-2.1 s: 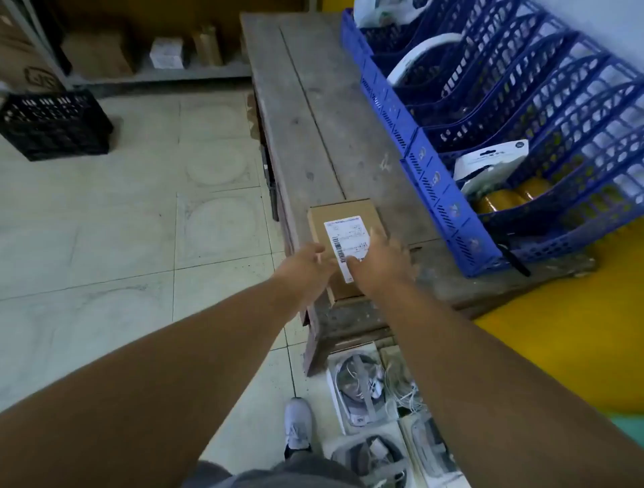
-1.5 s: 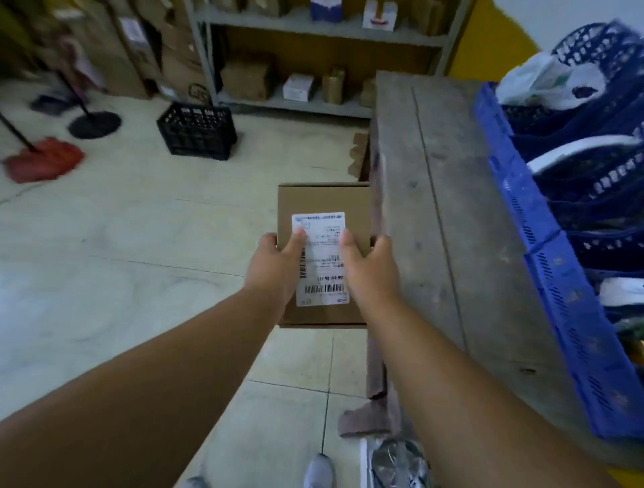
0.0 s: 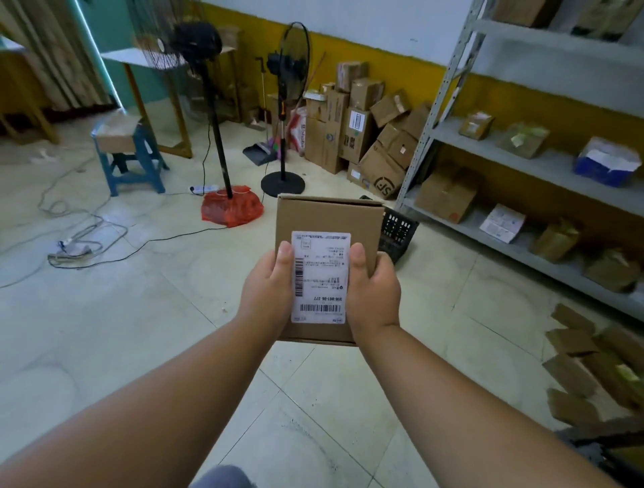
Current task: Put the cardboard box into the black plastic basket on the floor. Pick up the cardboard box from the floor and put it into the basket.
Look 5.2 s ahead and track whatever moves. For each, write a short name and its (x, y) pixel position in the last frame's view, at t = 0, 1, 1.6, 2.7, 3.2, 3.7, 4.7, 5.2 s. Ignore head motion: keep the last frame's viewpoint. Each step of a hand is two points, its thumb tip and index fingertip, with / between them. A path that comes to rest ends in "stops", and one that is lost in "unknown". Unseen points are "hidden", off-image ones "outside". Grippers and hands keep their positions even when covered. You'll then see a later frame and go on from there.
flat cardboard box with white label: (324, 270) (391, 107) (392, 81) (365, 220) (359, 235) (360, 232) (367, 206) (367, 206)
left hand: (285, 241)/(304, 263) (380, 102)/(385, 118) (384, 82)/(382, 87) (365, 214)/(359, 219) (361, 232)/(353, 234) (358, 230)/(357, 230) (414, 103)/(414, 106) (457, 114)/(463, 116)
right hand: (356, 243)/(354, 264) (407, 105)/(403, 121) (403, 83)/(405, 90) (371, 221)/(369, 224) (367, 235)/(367, 240) (366, 234)/(367, 238) (416, 110)/(427, 108) (460, 120)/(479, 121)

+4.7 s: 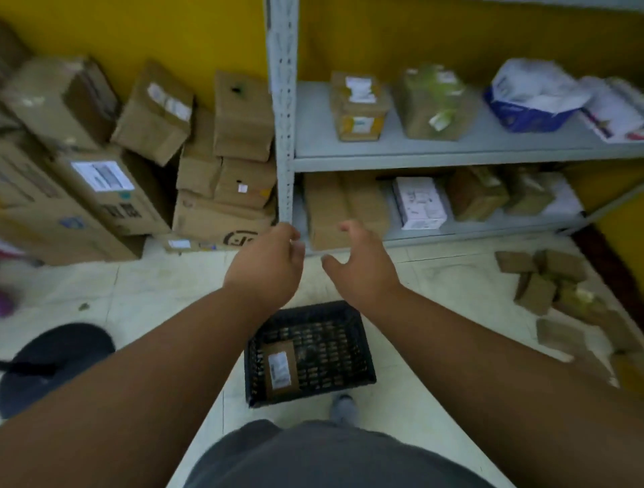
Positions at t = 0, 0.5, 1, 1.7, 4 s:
cardboard box with two red stickers near the top: (592, 366) (592, 366) (592, 366) (592, 366) outside
left hand: (299, 237)/(297, 232) (558, 327)/(557, 307) outside outside outside
right hand: (320, 254)/(336, 221) (577, 346)/outside outside outside outside

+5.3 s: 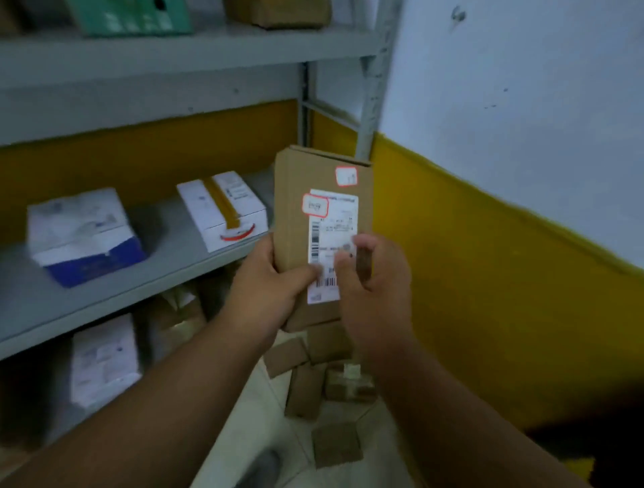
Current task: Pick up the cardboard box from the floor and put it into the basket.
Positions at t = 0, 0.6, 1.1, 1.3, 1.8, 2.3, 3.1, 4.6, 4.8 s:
cardboard box with two red stickers near the top: (322, 239) outside hidden hidden hidden hidden outside outside outside
right hand: (343, 252)/(348, 241) outside unknown

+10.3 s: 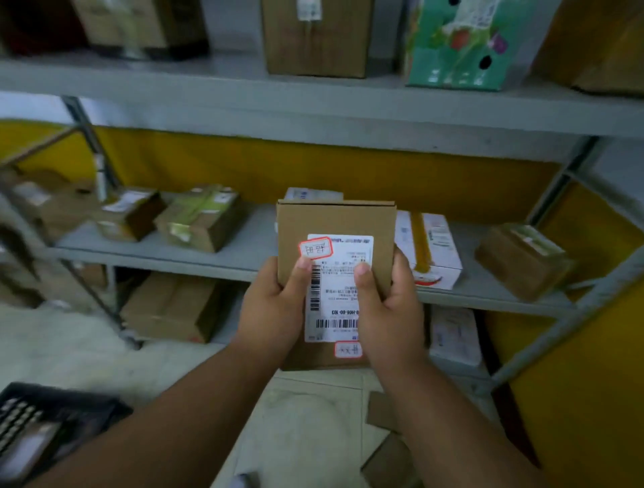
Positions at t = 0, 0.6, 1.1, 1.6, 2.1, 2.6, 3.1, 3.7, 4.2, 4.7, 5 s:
cardboard box with red stickers at opposite label corners: (334, 285) outside hidden outside outside outside outside (26, 447) (26, 445) hidden hidden
left hand: (303, 256)/(308, 261) outside unknown
right hand: (360, 265)/(368, 245) outside unknown

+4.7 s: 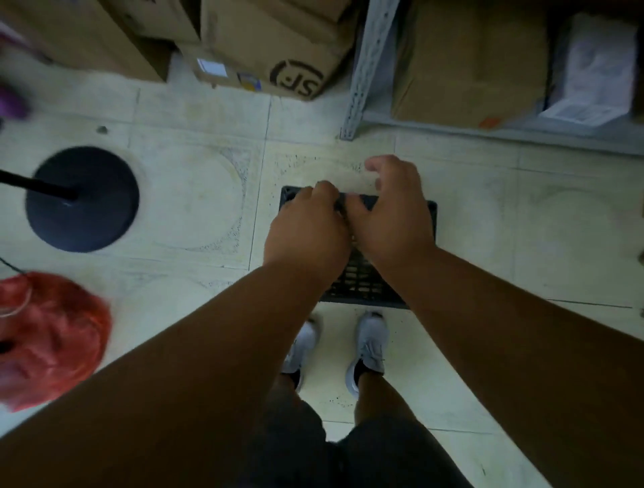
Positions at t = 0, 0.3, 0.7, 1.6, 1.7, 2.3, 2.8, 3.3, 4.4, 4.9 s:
left hand: (335, 203)/(336, 197) (531, 176)/(546, 134) unknown
right hand: (349, 192)/(364, 163) (604, 194)/outside unknown

